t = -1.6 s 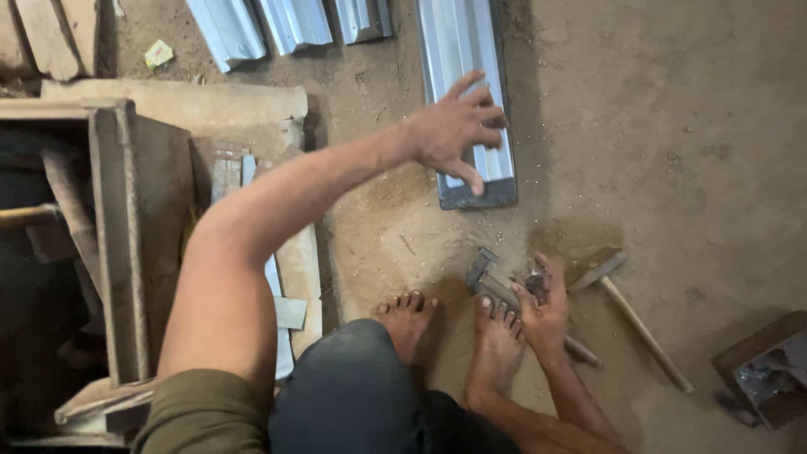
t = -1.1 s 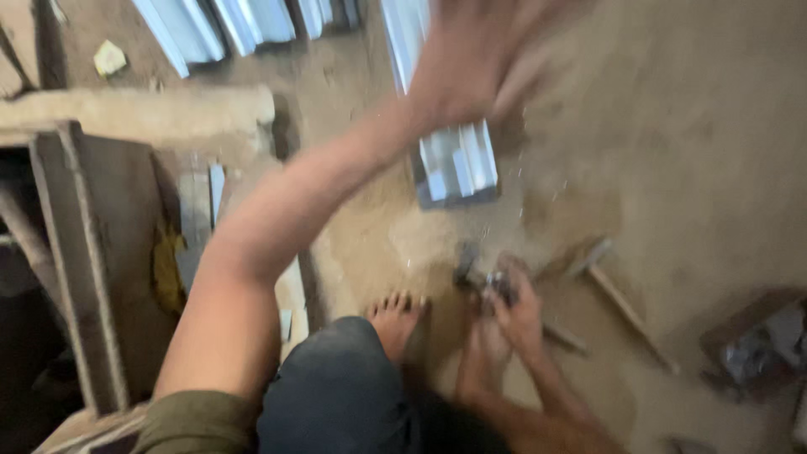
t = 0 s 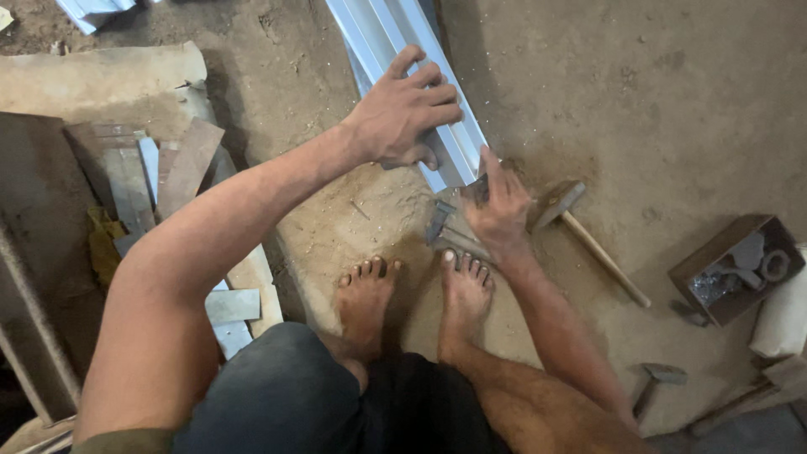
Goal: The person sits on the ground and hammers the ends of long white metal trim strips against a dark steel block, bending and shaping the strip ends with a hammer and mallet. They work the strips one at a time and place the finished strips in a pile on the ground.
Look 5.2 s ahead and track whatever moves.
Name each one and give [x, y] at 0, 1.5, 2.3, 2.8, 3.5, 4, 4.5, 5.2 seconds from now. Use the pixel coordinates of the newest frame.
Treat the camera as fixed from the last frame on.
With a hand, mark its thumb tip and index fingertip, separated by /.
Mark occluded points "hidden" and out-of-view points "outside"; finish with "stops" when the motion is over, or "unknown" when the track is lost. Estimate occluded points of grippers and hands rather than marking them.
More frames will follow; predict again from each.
long silver-white metal trim strip: [403, 69] [390, 68] [383, 59] [382, 46] [376, 109] [363, 41] outside outside
hammer with dark handle: [477, 250] [501, 260] [473, 172] [475, 238] [451, 240] stops
left hand: [428, 170]/[454, 118] [420, 154]/[409, 114] [418, 145]/[412, 113] [422, 144]/[415, 107] [423, 206]/[397, 152] [416, 184]/[406, 118] [421, 175]/[409, 107] [428, 181]/[414, 108]
right hand: [465, 181]/[488, 146] [480, 257]/[494, 248] [471, 152]/[497, 164] [471, 245]/[474, 227] [418, 186]/[415, 183] [414, 169]/[413, 168] [414, 158]/[411, 152] [451, 187]/[450, 170]

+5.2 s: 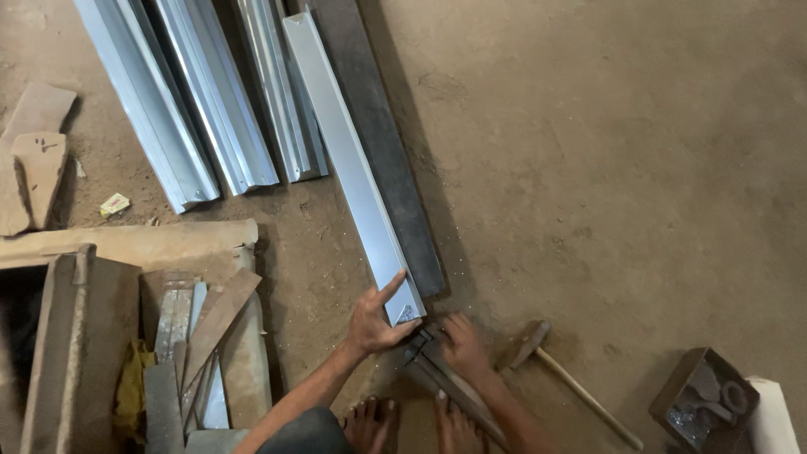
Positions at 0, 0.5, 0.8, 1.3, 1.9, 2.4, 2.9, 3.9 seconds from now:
right hand: [435, 332]/[433, 318] [459, 334]/[455, 325] [455, 334]/[454, 321] [455, 333]/[455, 326] [458, 335]/[456, 325] [456, 339]/[457, 330] [452, 346]/[450, 335] [461, 426]/[460, 423]

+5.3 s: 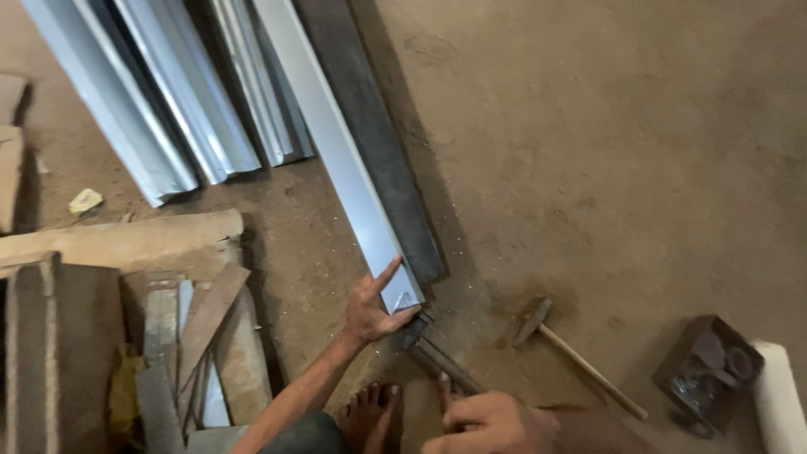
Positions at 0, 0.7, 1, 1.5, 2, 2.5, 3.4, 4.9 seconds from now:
long silver-white metal trim strip: [334, 141] [347, 176] [367, 233] [353, 253] [360, 245] [367, 241] [365, 238] [355, 195]
hammer with light wooden handle: [577, 359] [577, 359] [577, 359] [577, 359] [557, 353] [481, 346] [452, 328] [627, 383]
small dark metal piece: hidden hidden [434, 320] [407, 293] hidden hidden hidden hidden
left hand: [416, 311]/[400, 255] [414, 309]/[396, 257] [411, 315]/[393, 262] [387, 319]/[371, 260] [396, 312]/[379, 256] [406, 307]/[389, 255] [403, 307]/[391, 255] [408, 298]/[396, 249]
right hand: [450, 449]/[440, 444] [457, 320]/[456, 316] [440, 329]/[440, 320] [413, 298]/[413, 285] [565, 376]/[589, 361] [494, 376]/[503, 375] [480, 365]/[492, 362] [567, 355]/[578, 337]

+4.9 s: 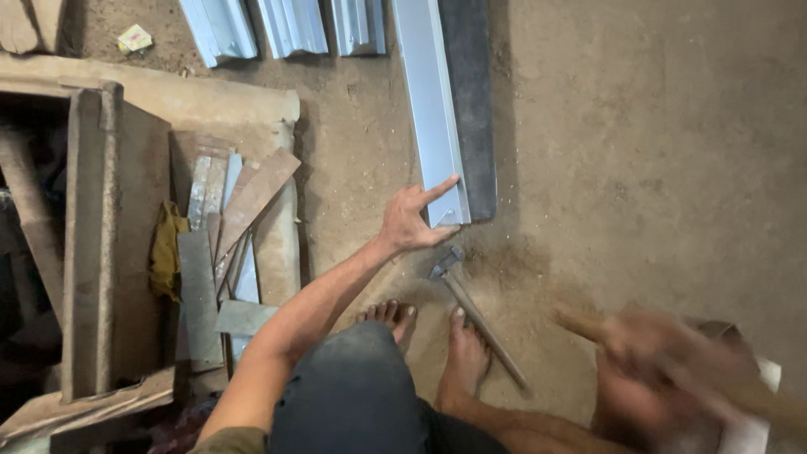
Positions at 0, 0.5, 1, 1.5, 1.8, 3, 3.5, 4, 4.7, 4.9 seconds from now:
long silver-white metal trim strip: [430, 107] [429, 101] [427, 96] [445, 78] [452, 85] [445, 46] [446, 58] [441, 55] [479, 99] [481, 129]
hammer with light wooden handle: [668, 359] [663, 355] [538, 317] [559, 322] stops
small dark metal piece: hidden hidden hidden hidden hidden [501, 254] [492, 229] hidden hidden hidden
left hand: [452, 229]/[457, 176] [452, 229]/[456, 177] [451, 232]/[454, 181] [458, 204]/[479, 166] [450, 199]/[491, 152] [453, 182]/[485, 150] [459, 185]/[491, 146] [481, 177]/[495, 145] [506, 210]/[476, 174] [463, 241]/[503, 182]
right hand: [601, 321]/[622, 307] [569, 303]/[592, 297] [540, 347]/[550, 349] [489, 269]/[491, 254] [484, 262]/[487, 254] [490, 249]/[493, 243] [476, 224]/[481, 216] [486, 186]/[509, 164] [475, 218]/[472, 209] [473, 220]/[470, 215]

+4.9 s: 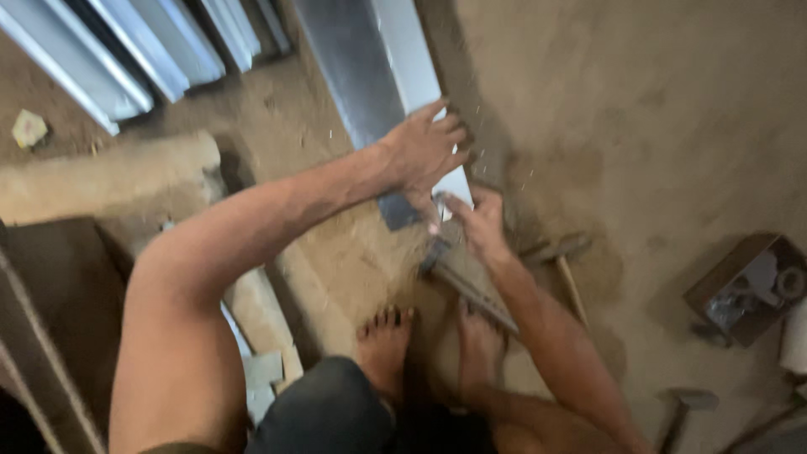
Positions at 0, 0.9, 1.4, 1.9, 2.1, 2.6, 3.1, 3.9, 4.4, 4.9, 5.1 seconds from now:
long silver-white metal trim strip: [422, 95] [404, 50] [464, 77] [443, 135] [470, 148] [435, 147] [435, 145] [414, 79] [415, 84] [413, 63] [420, 92]
hammer with light wooden handle: [569, 282] [569, 282] [566, 275] [568, 291] [582, 297] [524, 279] [527, 285] [506, 254] [524, 274] [523, 265] [533, 271]
left hand: [434, 233]/[465, 149] [440, 219]/[453, 158] [489, 205]/[512, 129] [466, 219]/[471, 155] [471, 221]/[480, 152] [449, 228]/[452, 168] [445, 230]/[457, 170] [443, 224]/[461, 168] [441, 224]/[458, 170] [440, 221]/[455, 168] [444, 220]/[469, 163]
right hand: [447, 197]/[444, 191] [444, 185]/[442, 179] [551, 277]/[579, 266] [567, 321]/[585, 305] [569, 337]/[581, 321] [538, 323]/[545, 326] [529, 311]/[544, 302] [520, 290]/[534, 296] [523, 298]/[535, 300] [525, 299]/[536, 305] [533, 306]/[545, 307]

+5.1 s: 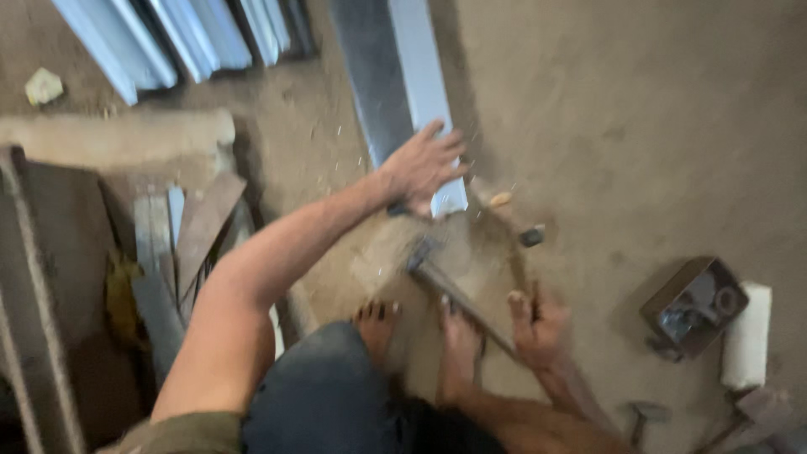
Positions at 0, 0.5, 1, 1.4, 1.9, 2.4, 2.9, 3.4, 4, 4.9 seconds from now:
long silver-white metal trim strip: [426, 101] [437, 140] [436, 136] [435, 132] [435, 132] [435, 135] [436, 137] [435, 136] [419, 78] [405, 97]
hammer with dark handle: [459, 296] [459, 296] [459, 296] [459, 296] [459, 296] [459, 296] [459, 296] [459, 296] [446, 285] [498, 239]
hammer with light wooden handle: [517, 259] [517, 270] [522, 260] [500, 241] [504, 246] [491, 245] [521, 264] [580, 307] [566, 289] [566, 289]
left hand: [436, 218]/[463, 168] [436, 223]/[454, 171] [434, 222]/[456, 172] [436, 220]/[451, 172] [433, 223]/[458, 171] [434, 223]/[455, 171] [431, 224]/[456, 173] [435, 223]/[456, 172] [429, 203]/[465, 174] [471, 132]/[426, 121]
right hand: [513, 297]/[523, 302] [508, 300]/[517, 309] [519, 301]/[523, 303] [511, 276]/[523, 284] [509, 282]/[525, 279] [503, 283]/[513, 282] [517, 283]/[530, 276] [534, 300]/[542, 284] [451, 287]/[458, 272] [481, 239]/[506, 201]

